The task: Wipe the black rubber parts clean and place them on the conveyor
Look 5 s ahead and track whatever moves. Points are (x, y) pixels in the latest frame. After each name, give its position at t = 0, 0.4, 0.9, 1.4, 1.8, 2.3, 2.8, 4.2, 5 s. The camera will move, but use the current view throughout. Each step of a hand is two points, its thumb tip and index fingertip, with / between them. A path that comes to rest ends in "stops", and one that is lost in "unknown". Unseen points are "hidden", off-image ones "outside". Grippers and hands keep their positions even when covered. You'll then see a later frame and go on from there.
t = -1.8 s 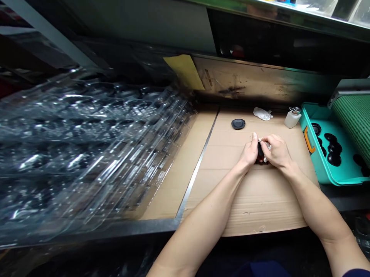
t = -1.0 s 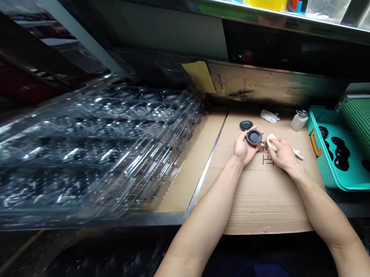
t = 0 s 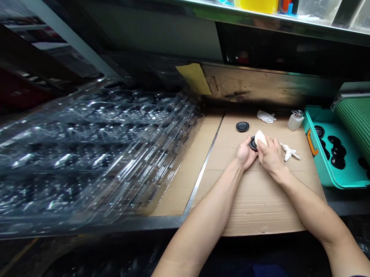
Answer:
round black rubber cap: (254, 143) (255, 136) (259, 140) (257, 150) (237, 158) (234, 160) (231, 161) stops
round black rubber cap: hidden hidden hidden hidden outside outside (314, 129) (259, 140) (259, 144)
white sponge pad: (260, 138) (268, 141) (268, 141) (268, 144) (267, 144) hidden hidden (263, 134) (266, 135)
left hand: (250, 136)/(260, 137) (256, 134)/(253, 132) (269, 143)/(256, 127) (262, 153)/(256, 147) (248, 153)/(238, 144) outside (333, 125)/(325, 118) (254, 135)/(260, 132) (255, 139)/(261, 136)
right hand: (258, 148)/(257, 141) (266, 148)/(266, 145) (266, 149)/(266, 146) (265, 149)/(266, 146) (263, 150)/(264, 148) unknown

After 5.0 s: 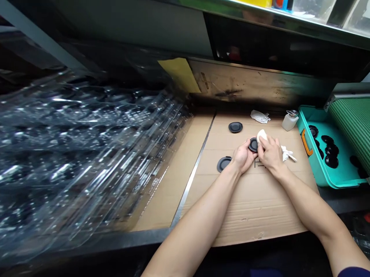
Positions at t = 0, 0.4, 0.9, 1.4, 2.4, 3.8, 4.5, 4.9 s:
round black rubber cap: (254, 145) (244, 142) (254, 146) (259, 149) (249, 142) (261, 156) (262, 158) (263, 159)
white sponge pad: (262, 136) (257, 144) hidden hidden hidden (265, 146) stops
small twisted white cloth: (287, 154) (287, 154) (265, 152) (264, 157) hidden (269, 163) (272, 165) (274, 167)
left hand: (250, 140)/(257, 137) (238, 134)/(246, 134) (246, 137)/(257, 138) (253, 138)/(263, 141) (238, 136)/(256, 137) (260, 140)/(263, 161) (261, 144)/(264, 163) (261, 145)/(264, 164)
right hand: (258, 148)/(256, 140) (259, 148)/(260, 143) (267, 144)/(265, 145) (261, 150)/(258, 152) (265, 146)/(268, 142) (263, 150)/(263, 154) (265, 152)/(265, 157) (266, 153)/(267, 158)

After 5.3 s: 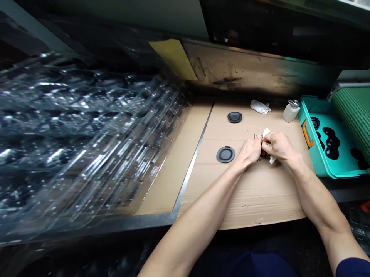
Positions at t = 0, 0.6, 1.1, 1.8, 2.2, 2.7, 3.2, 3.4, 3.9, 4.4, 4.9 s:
round black rubber cap: (263, 150) (253, 141) (257, 143) (259, 147) (260, 148) (261, 148) (254, 141) (252, 141) (251, 135) stops
white sponge pad: (267, 133) (267, 133) (267, 133) (267, 133) (267, 133) (267, 133) (267, 133) (267, 133) (267, 126) (252, 137) (269, 133)
small twisted white cloth: (272, 156) (267, 145) (266, 151) (270, 155) (270, 156) (264, 142) (280, 144) (282, 149) (286, 149) (291, 149) (291, 149)
left hand: (261, 136)/(264, 154) (249, 133)/(263, 137) (251, 132)/(265, 141) (257, 134)/(268, 145) (258, 135)/(266, 146) (259, 134)/(266, 146) (249, 133)/(264, 139) (247, 133)/(262, 138) (246, 129)/(253, 124) (247, 130)/(257, 129) (245, 127)/(255, 126)
right hand: (265, 143)/(266, 149) (266, 129)/(266, 134) (261, 139)/(261, 143) (264, 142)/(264, 146) (264, 142)/(263, 146) (264, 141)/(264, 144) (276, 132)/(275, 135) (283, 136)/(280, 134) (266, 133)/(265, 128) (254, 138)/(253, 132) (267, 136)/(270, 131)

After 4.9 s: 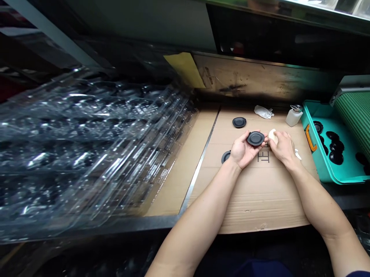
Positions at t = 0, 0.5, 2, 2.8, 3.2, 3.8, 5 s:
round black rubber cap: (256, 138) (251, 136) (257, 142) (248, 136) (251, 137) (250, 132) (235, 122)
white sponge pad: (272, 136) (275, 141) hidden (271, 137) (257, 134) (265, 137) (264, 139)
small twisted white cloth: (297, 154) (288, 158) (260, 135) (289, 146) stops
left hand: (249, 131)/(259, 130) (244, 129)/(253, 126) (251, 134)/(260, 131) (241, 131)/(250, 124) (248, 133)/(256, 126) (256, 133)/(246, 123) (236, 112)/(236, 116)
right hand: (271, 139)/(274, 134) (284, 142)/(283, 141) (260, 143)/(255, 138) (268, 141)/(266, 137) (255, 145)/(252, 139) (264, 143)/(262, 140) (262, 145)/(261, 142)

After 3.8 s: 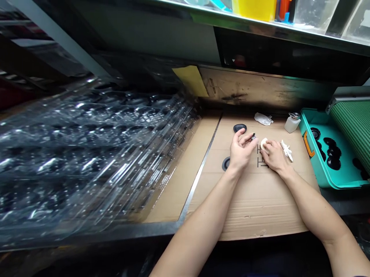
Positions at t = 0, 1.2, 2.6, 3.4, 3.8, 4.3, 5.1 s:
round black rubber cap: (250, 138) (236, 128) (239, 126) stops
round black rubber cap: hidden hidden (301, 132) (252, 143) stops
left hand: (256, 139)/(246, 129) (237, 119)/(236, 122) (306, 121)/(305, 127) (246, 137)/(255, 137) (247, 134)/(257, 136) (245, 137)/(254, 138) (245, 134)/(257, 135)

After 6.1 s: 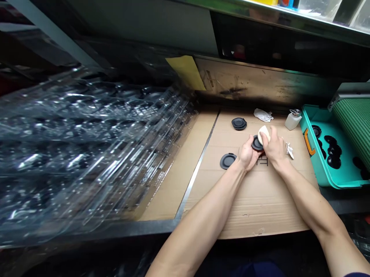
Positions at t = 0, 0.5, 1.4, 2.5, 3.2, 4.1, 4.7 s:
round black rubber cap: (258, 143) (258, 143) (260, 145) (258, 146) (253, 139) (261, 146) (266, 146)
white sponge pad: (264, 134) (265, 133) (262, 147) (261, 143) (267, 146) (273, 148) (273, 148)
small twisted white cloth: (289, 151) (289, 151) (289, 151) (289, 151) (289, 151) (297, 116) (299, 112)
left hand: (252, 136)/(264, 133) (252, 136)/(262, 134) (254, 137)/(263, 137) (255, 139)/(264, 137) (245, 134)/(255, 130) (254, 134)/(266, 142) (262, 134)/(268, 140)
right hand: (259, 139)/(266, 133) (260, 142)/(262, 139) (262, 143)/(263, 144) (264, 142)/(266, 137) (272, 139)/(273, 143) (298, 120)/(296, 118) (303, 114)/(300, 114)

